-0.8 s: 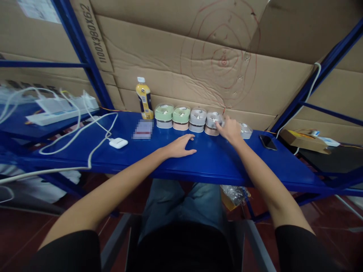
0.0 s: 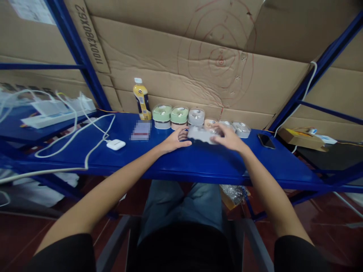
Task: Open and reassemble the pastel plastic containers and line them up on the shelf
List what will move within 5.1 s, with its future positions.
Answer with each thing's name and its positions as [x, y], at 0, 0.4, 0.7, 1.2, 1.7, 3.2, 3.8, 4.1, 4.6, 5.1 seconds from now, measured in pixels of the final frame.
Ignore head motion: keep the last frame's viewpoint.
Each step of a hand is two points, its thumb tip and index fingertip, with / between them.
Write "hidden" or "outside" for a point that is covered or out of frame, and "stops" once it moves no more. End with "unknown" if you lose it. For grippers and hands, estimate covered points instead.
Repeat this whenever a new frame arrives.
gray plastic container with clear lid: [200, 135] [193, 144] [193, 143] [186, 137] [195, 142] [197, 144] [198, 145] [201, 142] [241, 122] [242, 123]
left hand: [192, 145]/[191, 128] [193, 157]/[193, 131] [193, 155]/[192, 133] [184, 142]/[182, 139] [195, 153]/[193, 129] [194, 156]/[193, 132] [194, 156]/[194, 134] [194, 152]/[192, 132] [193, 149]/[192, 135] [194, 149]/[192, 137]
right hand: [211, 138]/[210, 128] [193, 159]/[191, 135] [199, 148]/[200, 133] [219, 151]/[217, 137] [203, 147]/[202, 130] [197, 154]/[194, 136] [200, 157]/[196, 136] [202, 152]/[201, 133] [237, 124]/[251, 120] [208, 134]/[210, 123]

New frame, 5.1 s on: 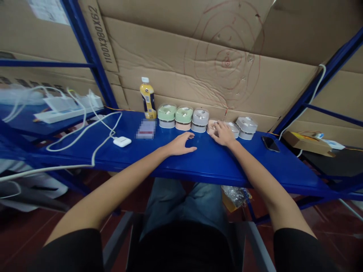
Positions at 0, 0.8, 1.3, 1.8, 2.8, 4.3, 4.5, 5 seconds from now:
peach plastic container with clear lid: [213, 128] [196, 143] [200, 144] [187, 133] [201, 143] [215, 126] stops
gray plastic container with clear lid: [200, 117] [200, 117] [200, 117] [200, 117] [200, 117] [199, 115] [201, 115] [199, 138]
left hand: [197, 149]/[196, 137] [197, 156]/[196, 130] [198, 151]/[200, 145] [186, 138]/[183, 134] [198, 157]/[197, 128] [195, 148]/[196, 138] [195, 148]/[195, 136] [195, 145]/[191, 123]
right hand: [211, 135]/[214, 124] [192, 154]/[192, 134] [213, 142]/[217, 130] [214, 149]/[216, 134] [195, 151]/[193, 134] [194, 118]/[205, 113] [198, 116]/[208, 113] [205, 144]/[202, 131]

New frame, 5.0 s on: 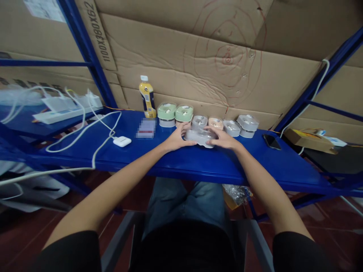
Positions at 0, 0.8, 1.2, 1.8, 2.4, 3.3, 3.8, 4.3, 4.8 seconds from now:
gray plastic container with clear lid: [199, 137] [199, 141] [188, 131] [198, 140] [199, 141] [231, 120] stops
gray plastic container with clear lid: [199, 122] [199, 122] [199, 122] [199, 122] [199, 122] [199, 122] [199, 122] [199, 133] [197, 140]
left hand: [196, 144]/[191, 122] [197, 149]/[197, 143] [186, 135]/[182, 134] [197, 149]/[194, 130] [198, 154]/[194, 128] [194, 145]/[191, 129] [194, 146]/[191, 131] [195, 147]/[191, 127] [195, 153]/[192, 126]
right hand: [206, 142]/[202, 129] [212, 140]/[214, 126] [214, 141]/[217, 128] [200, 145]/[198, 128] [196, 150]/[194, 133] [225, 121]/[238, 115] [203, 125]/[208, 114] [193, 137]/[199, 131] [193, 149]/[191, 129]

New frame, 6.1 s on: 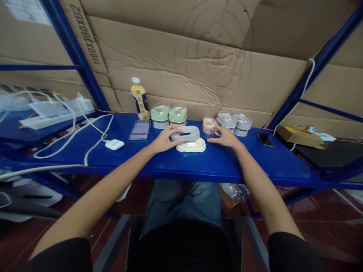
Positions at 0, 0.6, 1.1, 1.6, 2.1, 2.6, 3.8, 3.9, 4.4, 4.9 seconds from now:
gray plastic container with clear lid: [187, 134] [190, 141] [195, 140] [209, 116] stops
green plastic container with clear lid: [178, 114] [178, 114] [178, 114] [178, 114] [178, 114] [176, 116] [190, 140] [191, 143] [187, 133] [187, 135]
left hand: [185, 142]/[183, 134] [190, 153]/[188, 129] [188, 149]/[186, 130] [187, 145]/[185, 133] [187, 145]/[185, 135] [182, 138]/[182, 135] [192, 153]/[189, 129] [192, 152]/[190, 131] [186, 140]/[185, 137] [186, 142]/[185, 132]
right hand: [207, 141]/[210, 128] [186, 147]/[184, 132] [197, 151]/[194, 132] [200, 117]/[211, 111] [185, 120]/[187, 108] [182, 120]/[178, 111] [188, 146]/[190, 132] [194, 139]/[196, 128] [209, 137]/[213, 132] [210, 139]/[214, 129]

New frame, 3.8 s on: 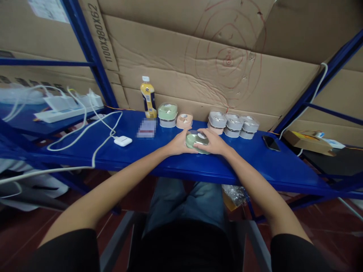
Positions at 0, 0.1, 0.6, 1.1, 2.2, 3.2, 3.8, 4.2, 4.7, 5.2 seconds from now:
green plastic container with clear lid: [196, 141] [197, 143] [194, 133] [195, 135] [197, 141] [201, 124] [207, 124] stops
peach plastic container with clear lid: [184, 121] [184, 121] [184, 121] [184, 121] [184, 121] [186, 132] [202, 143] [201, 140] [188, 132] [201, 140]
left hand: [198, 153]/[195, 129] [198, 152]/[196, 131] [192, 140]/[190, 136] [192, 141]/[191, 132] [196, 152]/[195, 130] [187, 140]/[183, 129] [198, 153]/[199, 131] [195, 147]/[199, 142] [185, 136]/[183, 133] [197, 149]/[195, 129]
right hand: [194, 146]/[196, 132] [201, 139]/[202, 129] [215, 138]/[219, 134] [216, 140]/[220, 131] [191, 146]/[195, 131] [195, 133]/[196, 129] [199, 145]/[201, 131] [217, 144]/[218, 134] [220, 149]/[220, 136] [203, 144]/[200, 127]

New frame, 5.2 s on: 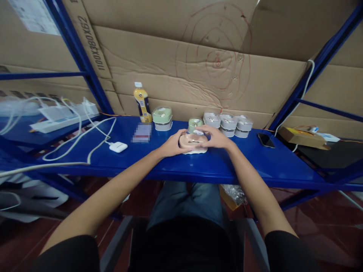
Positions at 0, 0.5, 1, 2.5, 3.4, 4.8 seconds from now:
peach plastic container with clear lid: [193, 141] [192, 142] [188, 118] [195, 118] stops
green plastic container with clear lid: [162, 116] [162, 116] [162, 116] [198, 137] [187, 134] [196, 140]
left hand: [192, 151]/[189, 131] [191, 154]/[190, 133] [193, 123]/[179, 116] [197, 150]/[197, 124] [185, 141]/[186, 140] [196, 152]/[194, 129]
right hand: [198, 145]/[193, 129] [191, 150]/[186, 135] [225, 113]/[217, 119] [196, 146]/[197, 123] [212, 148]/[214, 136] [195, 151]/[189, 134]

